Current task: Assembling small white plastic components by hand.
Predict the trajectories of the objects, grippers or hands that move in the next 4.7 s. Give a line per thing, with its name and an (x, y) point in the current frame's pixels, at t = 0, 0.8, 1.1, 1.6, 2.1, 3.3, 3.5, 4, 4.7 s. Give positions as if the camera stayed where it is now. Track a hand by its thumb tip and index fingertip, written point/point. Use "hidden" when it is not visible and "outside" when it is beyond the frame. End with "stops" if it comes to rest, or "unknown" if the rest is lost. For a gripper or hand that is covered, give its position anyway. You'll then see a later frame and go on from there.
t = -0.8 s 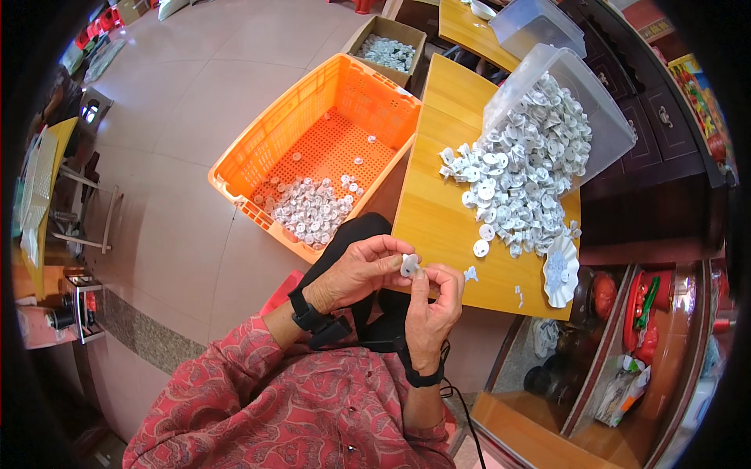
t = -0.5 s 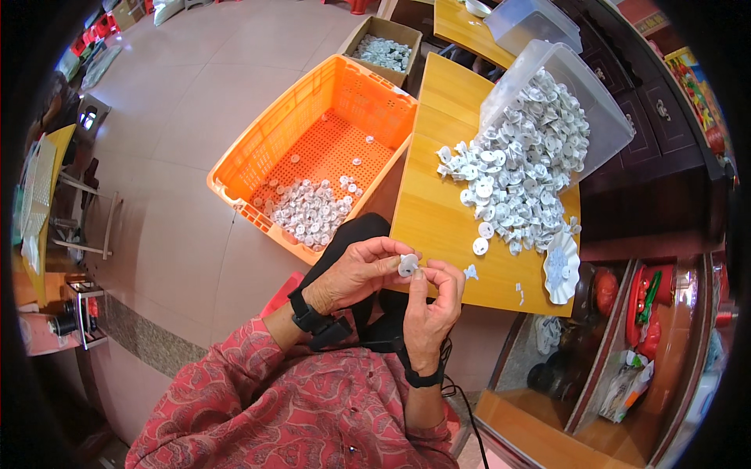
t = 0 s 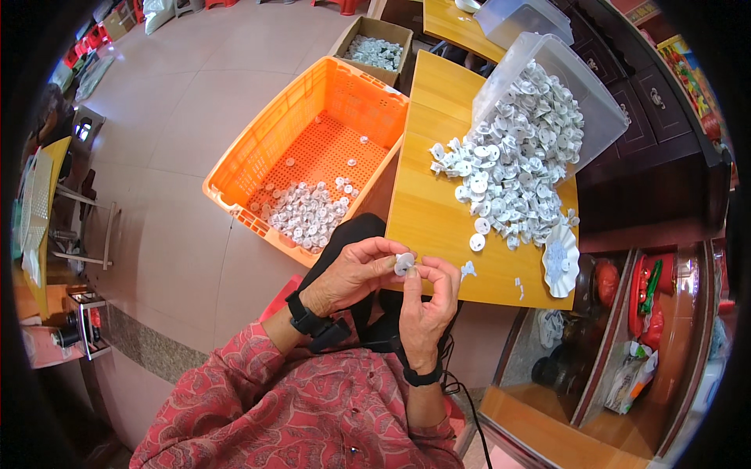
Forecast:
white round plastic component: (404, 264) (403, 264) (405, 265) (405, 265) (406, 266) (405, 268) (404, 267) (334, 207) hidden
white round plastic component: (476, 243) (476, 243) (476, 243) (476, 243) (476, 243) (476, 243) (476, 243) (476, 243) (402, 257)
right hand: (411, 271)/(422, 272) (411, 271)/(421, 270) (413, 271)/(421, 270) (412, 272)/(420, 271) (411, 272)/(419, 272) (413, 269)/(417, 272) (411, 267)/(416, 270) (462, 256)/(465, 253) (409, 260)/(411, 255)

